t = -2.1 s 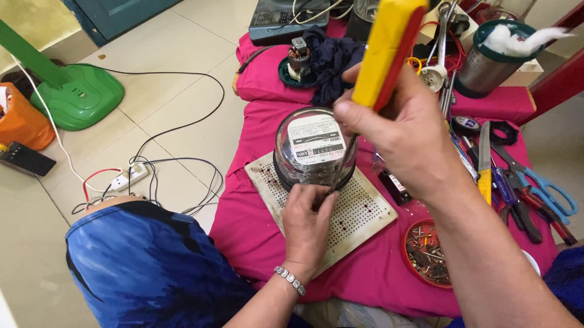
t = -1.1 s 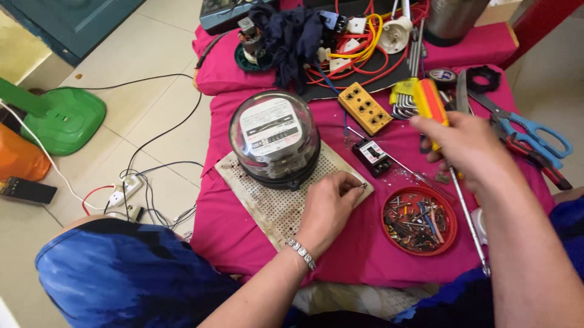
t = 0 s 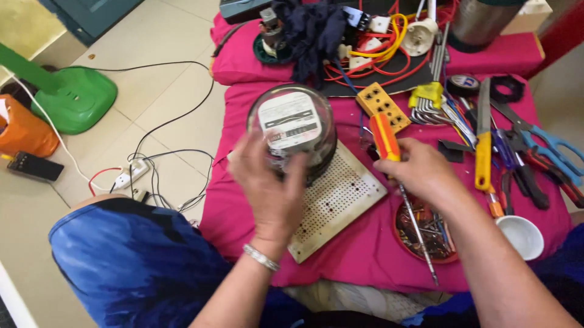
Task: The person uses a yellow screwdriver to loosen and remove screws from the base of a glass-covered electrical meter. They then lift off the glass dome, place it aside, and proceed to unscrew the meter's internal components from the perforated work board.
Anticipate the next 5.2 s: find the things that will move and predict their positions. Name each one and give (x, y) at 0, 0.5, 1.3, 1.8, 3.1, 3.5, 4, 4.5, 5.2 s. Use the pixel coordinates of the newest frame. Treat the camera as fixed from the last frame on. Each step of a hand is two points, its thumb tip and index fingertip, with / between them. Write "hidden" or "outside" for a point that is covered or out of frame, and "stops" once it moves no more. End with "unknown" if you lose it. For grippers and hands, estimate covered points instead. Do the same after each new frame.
yellow and red screwdriver: (393, 164) (356, 137) (360, 147) stops
glass dome meter cover: (292, 126) (292, 126) (292, 122) (292, 122) (294, 104) (295, 96) (353, 109) (405, 146) (394, 174)
left hand: (311, 154)/(276, 130) (225, 143)/(247, 129) (239, 143)/(251, 127) (238, 141)/(252, 127) (261, 113)/(247, 102) (256, 101)/(243, 91) (310, 121)/(291, 101) (372, 145)/(362, 130) (368, 168)/(336, 163)
right hand: (374, 167)/(390, 149) (353, 145)/(359, 128) (276, 119)/(323, 93) (275, 117)/(324, 96) (276, 104)/(320, 85) (282, 92)/(313, 78) (368, 103)/(368, 87) (433, 143)/(428, 134) (405, 177)/(427, 148)

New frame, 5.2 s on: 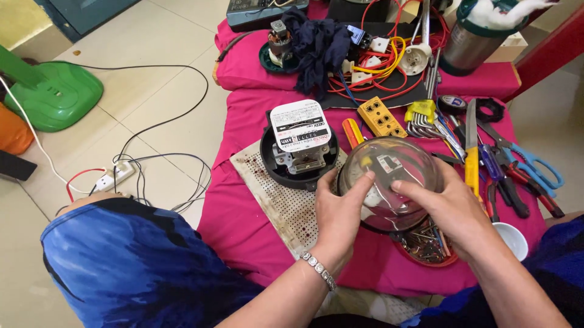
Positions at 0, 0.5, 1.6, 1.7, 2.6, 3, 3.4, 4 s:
glass dome meter cover: (391, 184) (397, 189) (403, 184) (403, 181) (379, 84) (356, 53) (343, 54) (340, 64)
left hand: (368, 178)/(335, 172) (376, 180)/(344, 179) (368, 169)/(354, 154) (367, 166)/(351, 151) (274, 187)/(271, 172) (256, 177)/(248, 164) stops
right hand: (402, 187)/(421, 161) (417, 172)/(434, 160) (445, 157)/(426, 162) (448, 157)/(434, 162) (424, 72)/(404, 65) (393, 54)/(375, 39) (374, 54)/(353, 53) (348, 63)/(384, 66)

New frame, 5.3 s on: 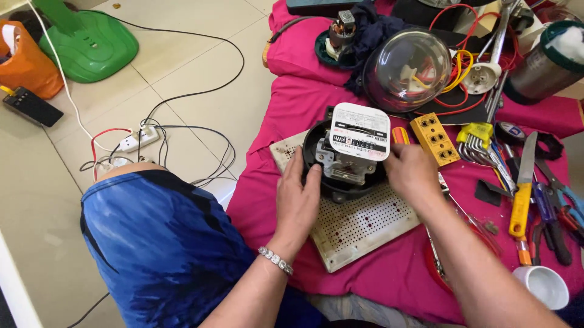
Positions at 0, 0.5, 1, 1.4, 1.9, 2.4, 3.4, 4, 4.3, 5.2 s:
electric meter body with white faceplate: (350, 151) (351, 164) (341, 159) (345, 165) (358, 163) (353, 159) (359, 146) (357, 145) (353, 143) (358, 153)
left hand: (316, 165)/(297, 147) (315, 148)/(323, 128) (285, 153)/(277, 149) (299, 157)/(297, 152) (316, 124)/(322, 114) (313, 167)/(304, 157) (331, 192)/(317, 171) (339, 192)/(315, 170) (338, 193)/(310, 163) (323, 185)/(312, 165)
right hand: (385, 154)/(384, 154) (360, 211)/(370, 203) (404, 164)/(401, 157) (392, 193)/(390, 185) (391, 238)/(386, 216) (396, 189)/(393, 183) (384, 189)/(384, 186) (383, 186)/(382, 180) (383, 183)/(380, 178) (384, 199)/(383, 191)

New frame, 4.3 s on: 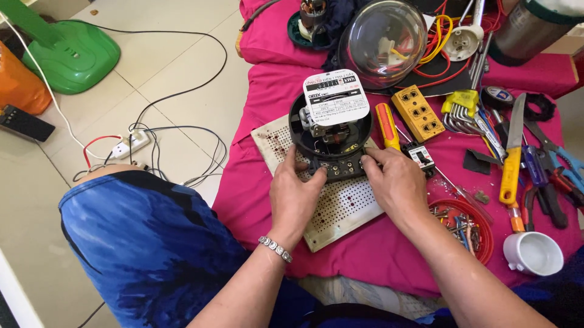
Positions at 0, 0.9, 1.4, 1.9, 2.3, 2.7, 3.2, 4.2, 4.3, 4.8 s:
electric meter body with white faceplate: (332, 121) (338, 131) stops
left hand: (321, 173)/(293, 147) (305, 166)/(295, 148) (305, 173)/(295, 148) stops
right hand: (367, 159)/(365, 154) (369, 174)/(369, 167) (366, 172)/(370, 168) (340, 184)/(372, 167) (344, 177)/(373, 165) (400, 168)/(399, 172) (470, 179)/(470, 179) (451, 219)/(445, 214) (468, 214)/(467, 211) (491, 217)/(496, 213)

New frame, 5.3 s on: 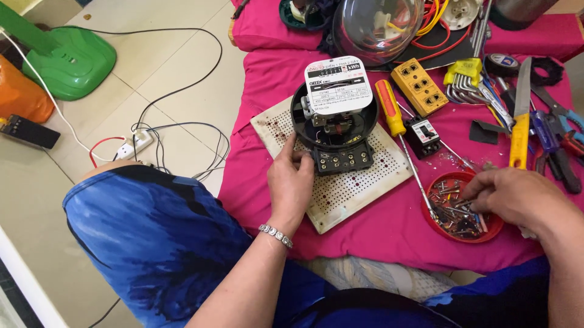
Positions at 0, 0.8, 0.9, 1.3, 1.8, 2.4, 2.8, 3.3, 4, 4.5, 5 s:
left hand: (305, 159)/(292, 134) (308, 158)/(293, 134) (307, 158)/(293, 134) (309, 158)/(292, 135) (326, 160)/(291, 132) (323, 160)/(293, 130) (323, 158)/(292, 131) (323, 160)/(293, 130) (308, 128)/(292, 122) (300, 128)/(281, 105) (298, 138)/(275, 109)
right hand: (477, 209)/(470, 200) (470, 202)/(468, 194) (469, 202)/(467, 193) (470, 199)/(471, 194) (468, 197)/(470, 192) (466, 193)/(468, 190) (482, 187)/(479, 188) (447, 165)/(448, 163) (370, 122)/(379, 121) (370, 98)/(370, 88) (369, 94)/(372, 85)

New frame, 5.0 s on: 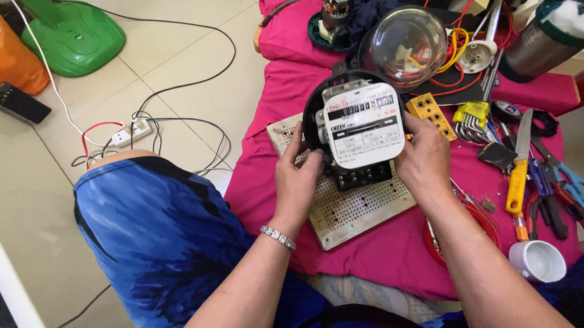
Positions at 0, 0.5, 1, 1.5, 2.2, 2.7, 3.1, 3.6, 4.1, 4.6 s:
electric meter body with white faceplate: (356, 127) (388, 173) (369, 174) (364, 159) (364, 159) (371, 159) stops
small dark flat piece: hidden hidden hidden hidden hidden hidden (456, 258) (464, 258) (470, 251) (472, 234)
left hand: (317, 155)/(298, 122) (349, 188)/(341, 162) (331, 177)/(320, 155) (321, 163)/(315, 141) (320, 159)/(312, 141) (309, 157)/(304, 153) (367, 205)/(361, 206) (394, 231)/(399, 219) (398, 232)/(405, 223) (458, 239)/(464, 226)
right hand: (394, 123)/(395, 114) (424, 178)/(426, 175) (408, 181)/(404, 182) (400, 164)/(397, 161) (461, 159)/(460, 158) (484, 220)/(478, 217) (468, 255)/(461, 251) (480, 269)/(482, 268) (481, 256)/(483, 258) (489, 232)/(474, 227)

